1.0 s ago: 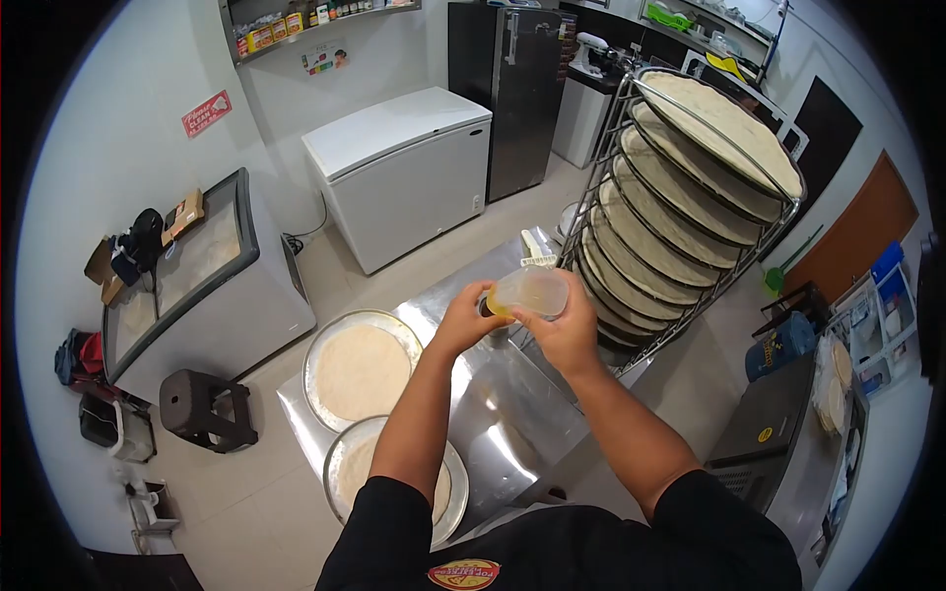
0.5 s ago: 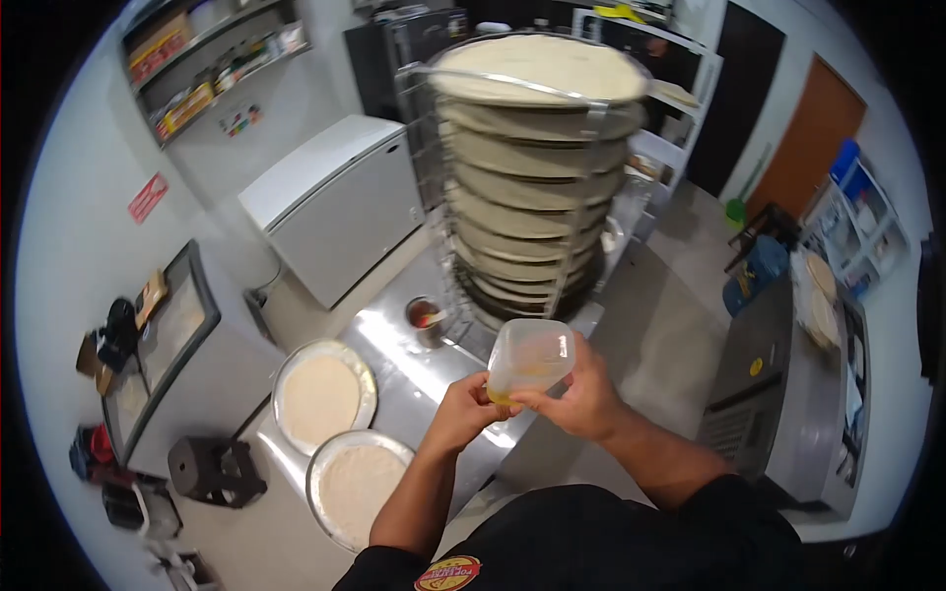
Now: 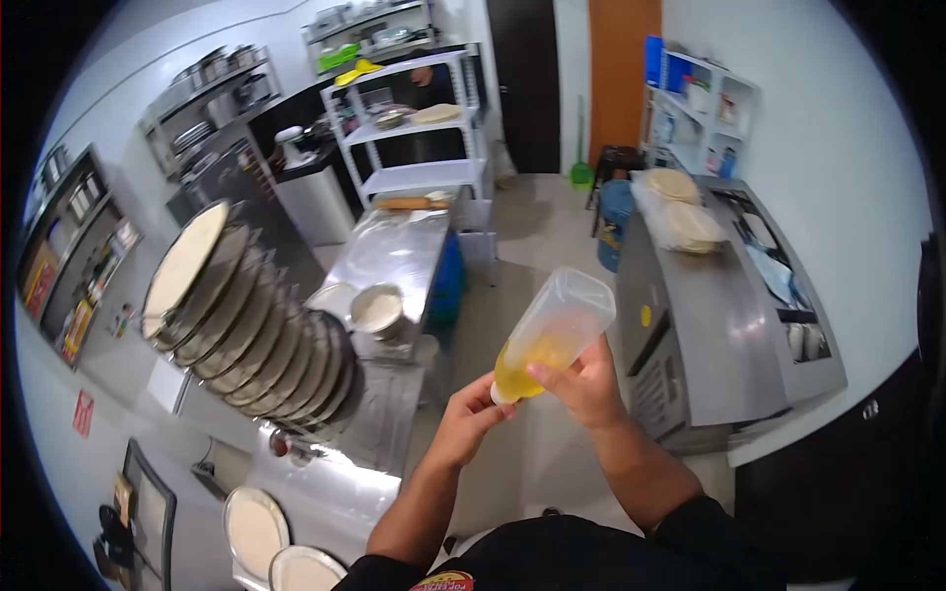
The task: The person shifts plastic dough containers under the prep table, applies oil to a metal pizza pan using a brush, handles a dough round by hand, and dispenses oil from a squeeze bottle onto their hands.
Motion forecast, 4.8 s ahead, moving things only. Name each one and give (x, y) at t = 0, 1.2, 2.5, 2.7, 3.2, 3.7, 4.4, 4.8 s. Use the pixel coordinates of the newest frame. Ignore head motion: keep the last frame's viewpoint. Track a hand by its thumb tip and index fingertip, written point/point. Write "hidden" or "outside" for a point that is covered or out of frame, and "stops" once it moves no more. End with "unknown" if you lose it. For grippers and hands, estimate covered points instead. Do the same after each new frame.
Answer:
clear squeeze bottle of yellow oil: (554, 334) (635, 166) (640, 62) (655, 69) (675, 88) (680, 105) (731, 115) (743, 120)
left hand: (512, 408)/(516, 375) (604, 191)/(613, 182) (620, 81)/(629, 84) (628, 80)/(636, 82) (654, 93)/(661, 96) (667, 87)/(673, 88) (682, 91)/(687, 91) (671, 92)/(676, 91)
right hand: (534, 368)/(554, 315) (623, 150)/(636, 140) (629, 52)/(636, 50) (644, 55)/(651, 55) (658, 77)/(672, 75) (671, 94)/(684, 98) (715, 105)/(725, 108) (721, 109)/(735, 112)

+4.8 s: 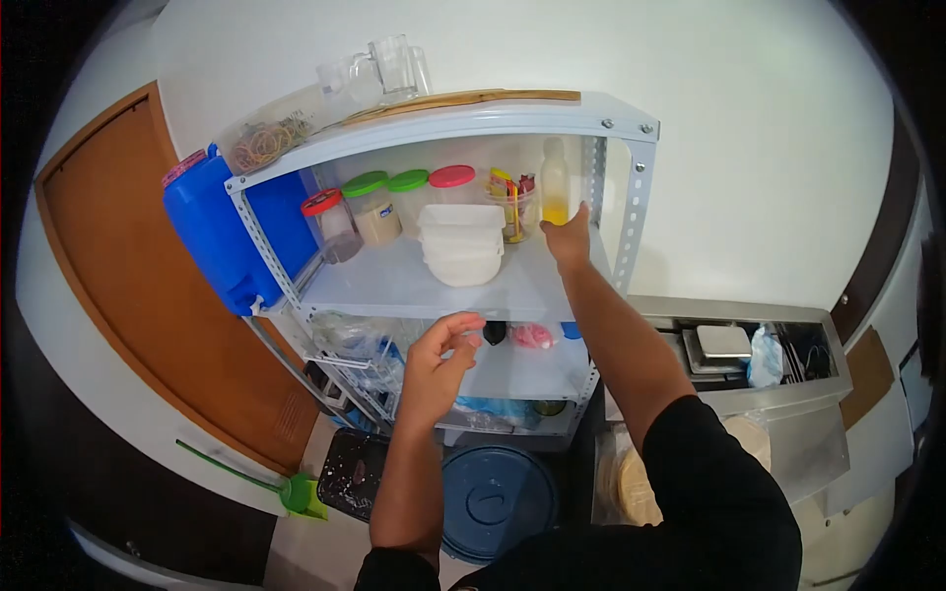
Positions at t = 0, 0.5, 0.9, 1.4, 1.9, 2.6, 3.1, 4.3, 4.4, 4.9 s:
left hand: (473, 340)/(476, 318) (647, 406)/(661, 386) (826, 512)/(824, 510) unknown
right hand: (541, 221)/(578, 202) (681, 475)/(687, 437) (803, 568)/(812, 546) unknown

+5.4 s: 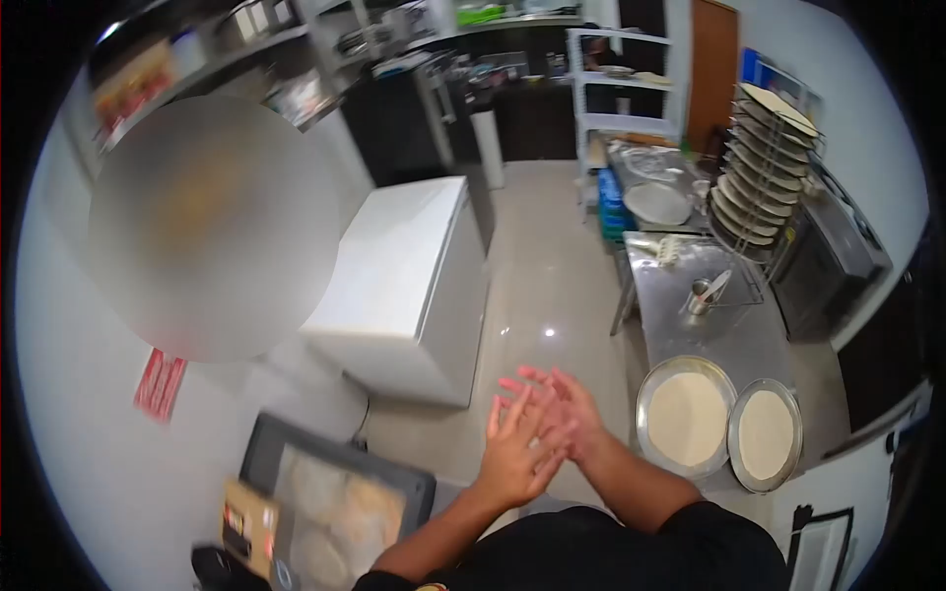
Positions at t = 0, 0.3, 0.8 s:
left hand: (564, 454)/(569, 418) (466, 285)/(463, 270) (492, 180)/(502, 180)
right hand: (559, 363)/(521, 363) (538, 252)/(497, 254) (544, 164)/(527, 163)

